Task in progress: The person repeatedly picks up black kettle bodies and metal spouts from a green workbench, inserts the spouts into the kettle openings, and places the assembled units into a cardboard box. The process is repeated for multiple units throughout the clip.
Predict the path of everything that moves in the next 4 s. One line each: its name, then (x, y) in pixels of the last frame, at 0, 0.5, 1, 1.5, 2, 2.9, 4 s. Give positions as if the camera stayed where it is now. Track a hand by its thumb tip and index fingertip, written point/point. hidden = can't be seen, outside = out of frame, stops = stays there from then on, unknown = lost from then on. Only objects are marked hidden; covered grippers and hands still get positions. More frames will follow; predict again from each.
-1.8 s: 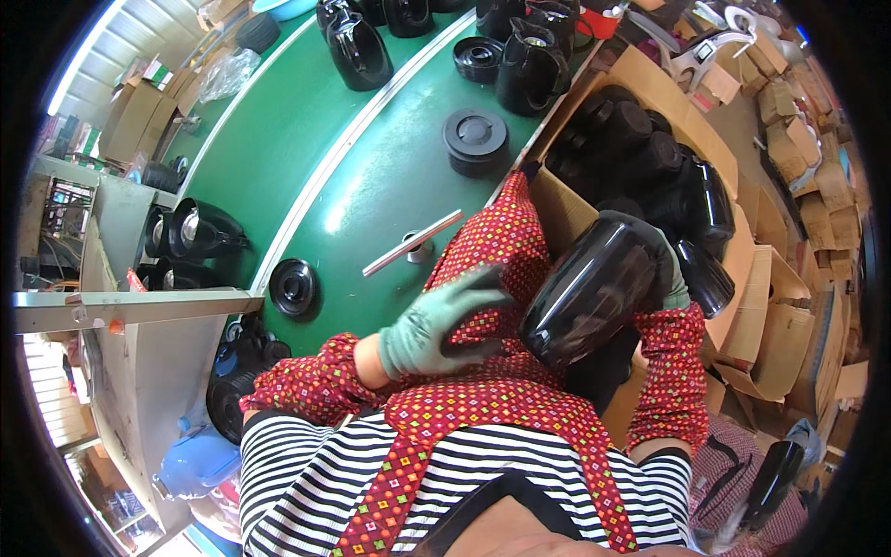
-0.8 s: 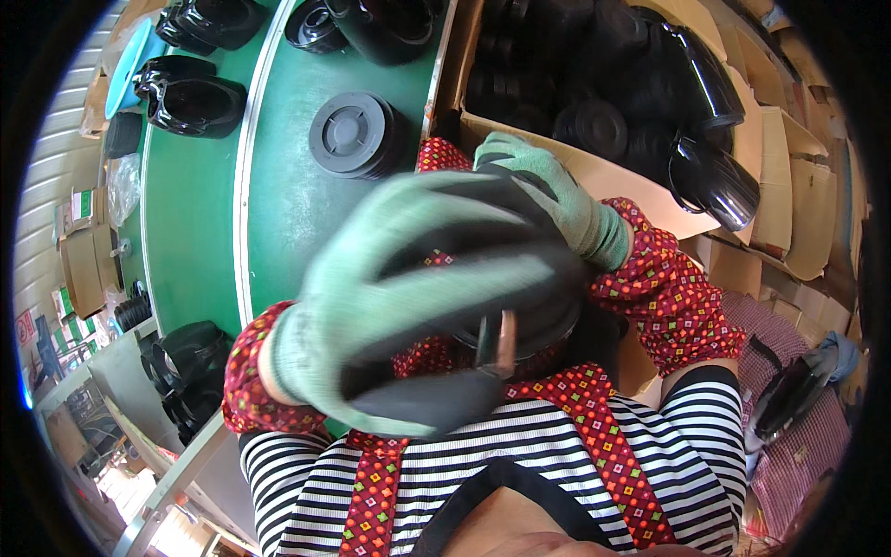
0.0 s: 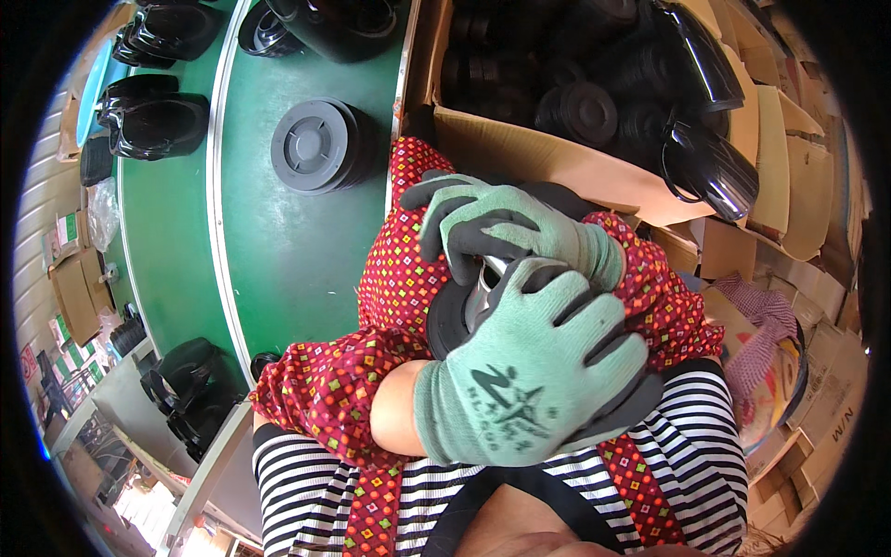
metal T-handle socket wrench: (491, 272) (447, 314) (451, 327) (475, 276) (343, 259) (327, 301) (327, 301)
glossy black kettle body: (509, 395) (509, 395) (509, 395) (509, 395) (437, 380) (130, 179) (130, 166)
glossy black kettle body: (185, 369) (185, 369) (185, 369) (185, 369) (185, 369) (185, 369) (178, 352)
left hand: (607, 406)/(632, 352) (497, 440)/(489, 289) (429, 310)/(435, 211) (451, 250)/(461, 191) (349, 298)/(307, 261) (133, 179)/(142, 177) (224, 349)/(204, 358)
right hand: (468, 273)/(436, 241) (483, 307)/(468, 231) (484, 330)/(461, 251) (520, 304)/(494, 221) (497, 339)/(517, 262) (358, 294)/(333, 265) (265, 327)/(264, 242)

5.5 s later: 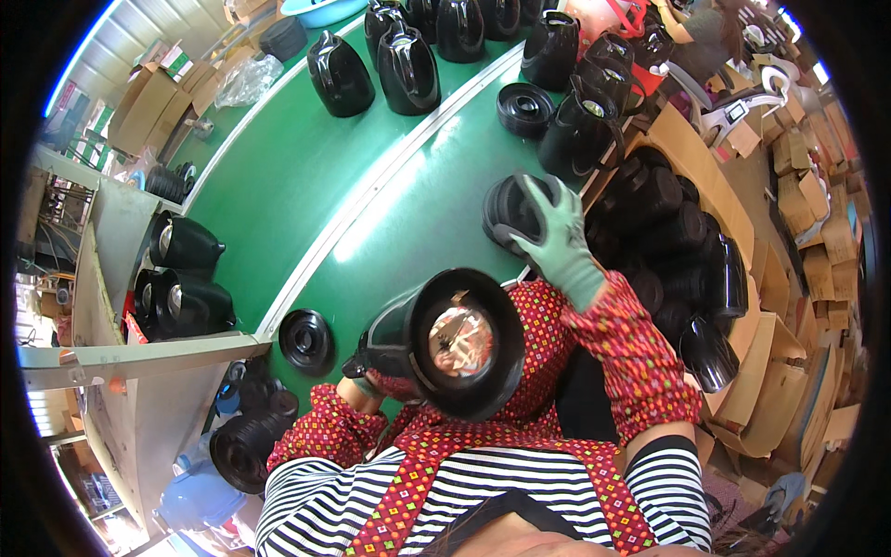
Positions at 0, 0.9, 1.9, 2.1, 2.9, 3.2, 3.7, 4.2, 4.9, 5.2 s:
metal T-handle socket wrench: (453, 306) (453, 306) (453, 306) (453, 306) (453, 306) (453, 306) (453, 306) (453, 306) (530, 283) (618, 333)
glossy black kettle body: (439, 341) (570, 376) (595, 395) (614, 400) (605, 385) (612, 375) (583, 404) (629, 391) (591, 400) (591, 400)
round black threaded base cap: (522, 207) (621, 369) (637, 395) (668, 413) (683, 421) (656, 387) (662, 427) (691, 357) (620, 362) (620, 362)
left hand: (449, 338)/(480, 315) (508, 358)/(509, 324) (534, 373)/(529, 313) (522, 372)/(521, 309) (524, 371)/(548, 317) (530, 319)/(538, 265) (541, 359)/(560, 338) (515, 415)/(540, 376) (475, 311)/(491, 275) (601, 366)/(627, 297)
right hand: (508, 236)/(520, 174) (630, 342)/(600, 320) (649, 342)/(609, 311) (674, 399)/(653, 326) (646, 449)/(686, 358) (665, 352)/(645, 311) (590, 477)/(644, 417) (701, 337)/(666, 308) (606, 314)/(608, 278) (609, 299)/(593, 286)

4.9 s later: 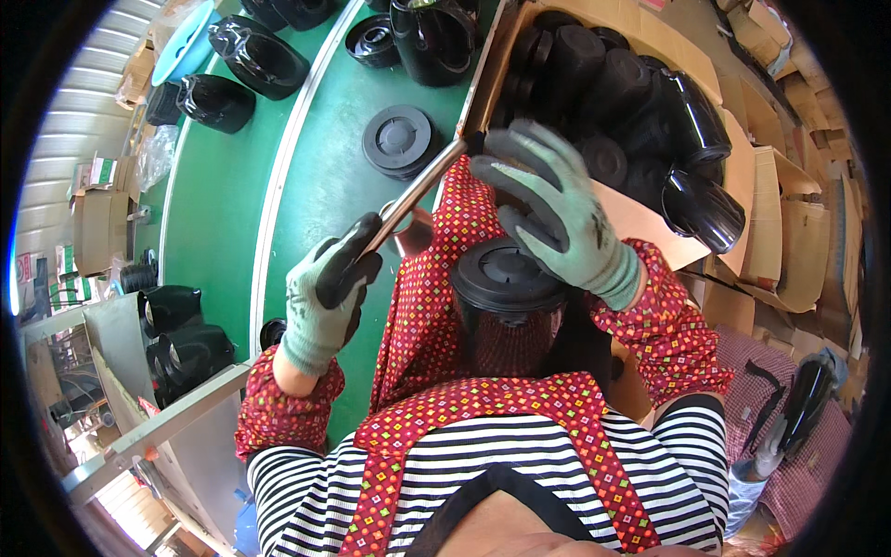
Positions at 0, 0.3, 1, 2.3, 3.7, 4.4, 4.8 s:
metal T-handle socket wrench: (408, 212) (504, 228) (519, 207) hidden hidden (533, 200) (476, 196)
left hand: (371, 264)/(368, 222) (455, 292)/(480, 187) (611, 316)/(629, 251) (533, 256)/(535, 162) (611, 273)/(630, 203) (550, 341)/(571, 322) (482, 228)/(487, 167)
right hand: (506, 210)/(480, 169) (506, 191)/(486, 183) (505, 218)/(486, 222) (513, 245)/(509, 206) (447, 216)/(420, 216) (514, 224)/(498, 198) (564, 202)/(539, 170)

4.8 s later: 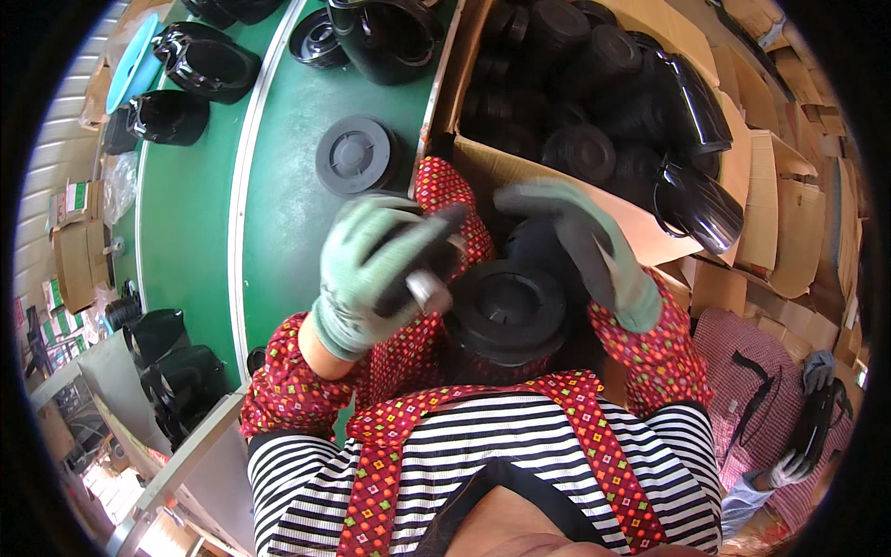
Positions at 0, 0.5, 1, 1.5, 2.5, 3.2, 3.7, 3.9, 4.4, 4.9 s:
metal T-handle socket wrench: (432, 283) (329, 265) (289, 306) stops
glossy black kettle body: (504, 359) (492, 330) (232, 222) (166, 179) (172, 164) stops
glossy black kettle body: (156, 333) (156, 333) (156, 333) (156, 333) (291, 245) (379, 328) (352, 305) (364, 301) (390, 299) (401, 305)
round black threaded base cap: (507, 306) (539, 293) hidden hidden hidden hidden hidden hidden hidden hidden
round black threaded base cap: (354, 155) (354, 155) (354, 155) (354, 155) (354, 155) (354, 155) (350, 157) (324, 283) (461, 305) (493, 410)
left hand: (449, 281)/(449, 216) (380, 272)/(359, 222) (234, 304)/(236, 267) (172, 188)/(156, 207) (264, 362)/(246, 347) (345, 344)/(338, 294) (324, 341)/(321, 298) (375, 332)/(367, 286) (351, 329)/(310, 300) (374, 343)/(339, 288)
right hand: (542, 244)/(513, 201) (538, 291)/(534, 254) (396, 170)/(378, 141) (395, 242)/(386, 222) (256, 255)/(256, 192) (343, 310)/(331, 298) (359, 189)/(333, 123) (362, 332)/(324, 212) (467, 305)/(432, 219) (494, 418)/(440, 266)

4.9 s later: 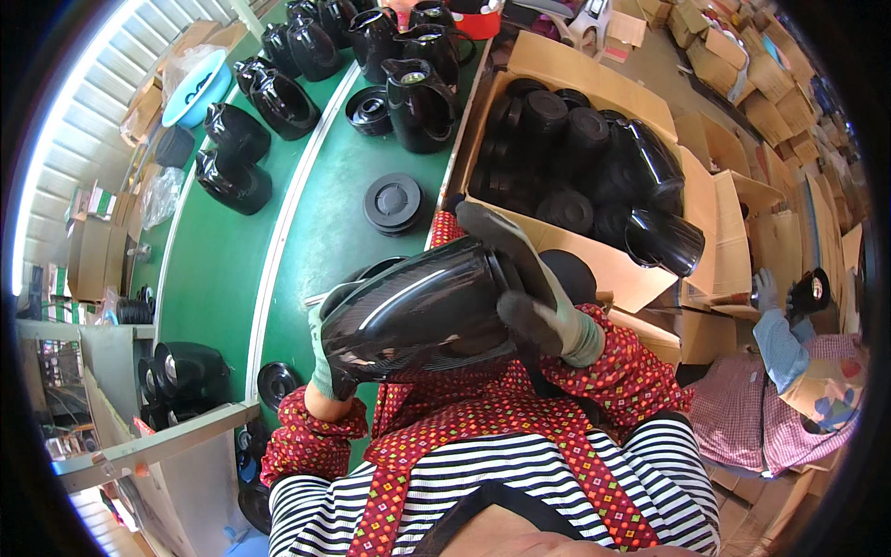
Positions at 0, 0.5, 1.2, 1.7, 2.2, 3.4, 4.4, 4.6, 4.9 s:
metal T-handle socket wrench: (315, 299) (315, 299) (315, 299) (315, 299) (315, 299) (315, 299) (363, 288) (372, 267) (459, 220)
glossy black kettle body: (420, 312) (441, 307) (445, 334) (467, 347) (481, 354) (519, 351) (499, 355) (498, 340) (503, 326)
round black threaded base cap: (504, 290) (517, 270) (536, 324) (556, 318) (567, 327) hidden (489, 313) (489, 299) (500, 275)
left hand: (396, 334)/(373, 285) (414, 328)/(405, 293) (398, 346)/(382, 295) (417, 333)/(398, 293) (424, 336)/(404, 283) (506, 411)/(481, 329) (340, 315)/(340, 273) (345, 301)/(346, 270) (429, 296)/(443, 226)
right hand: (505, 312)/(466, 221) (482, 283)/(473, 218) (524, 339)/(502, 240) (559, 268)/(501, 247) (566, 280)/(525, 249) (580, 303)/(534, 275) (496, 320)/(496, 295) (506, 311)/(494, 295) (469, 242)/(456, 204)

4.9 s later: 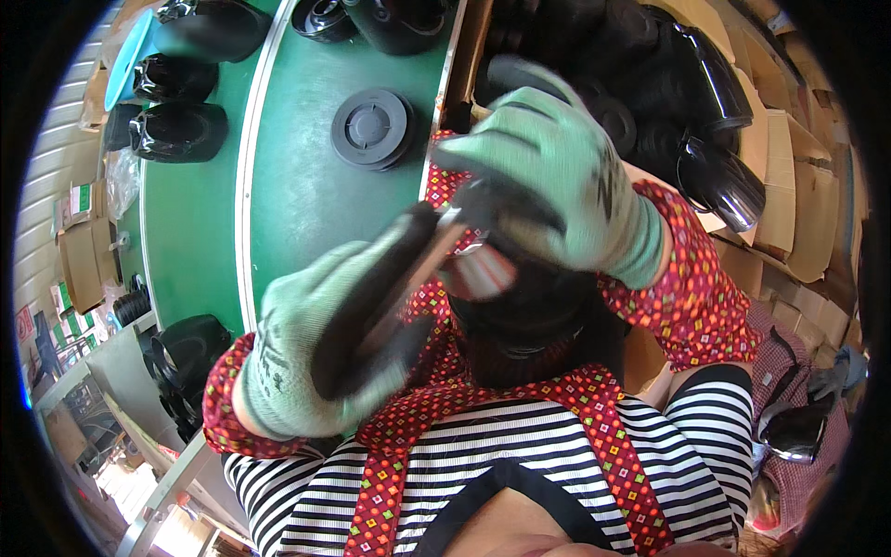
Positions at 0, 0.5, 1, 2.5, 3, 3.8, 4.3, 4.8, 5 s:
metal T-handle socket wrench: (452, 253) (533, 231) (538, 235) (365, 223) (329, 277) (329, 277) (329, 277) hidden hidden
glossy black kettle body: (518, 345) (518, 345) (518, 345) (519, 330) (363, 265) (149, 184) stops
glossy black kettle body: (191, 348) (191, 348) (191, 348) (191, 348) (191, 348) (191, 348) (183, 340) (298, 303) (382, 282)
left hand: (418, 330)/(428, 218) (643, 340)/(651, 298) (387, 329)/(457, 336) (348, 245)/(337, 239) (396, 359)/(354, 311) (164, 178)/(152, 201) (194, 330)/(181, 344) (329, 378)/(300, 348) (280, 352)/(209, 315)
right hand: (475, 217)/(450, 159) (496, 232)/(464, 208) (539, 273)/(536, 214) (536, 334)/(549, 266) (470, 111)/(407, 126) (411, 240)/(387, 216) (394, 242)/(377, 219) (292, 302)/(299, 247) (440, 271)/(412, 233)

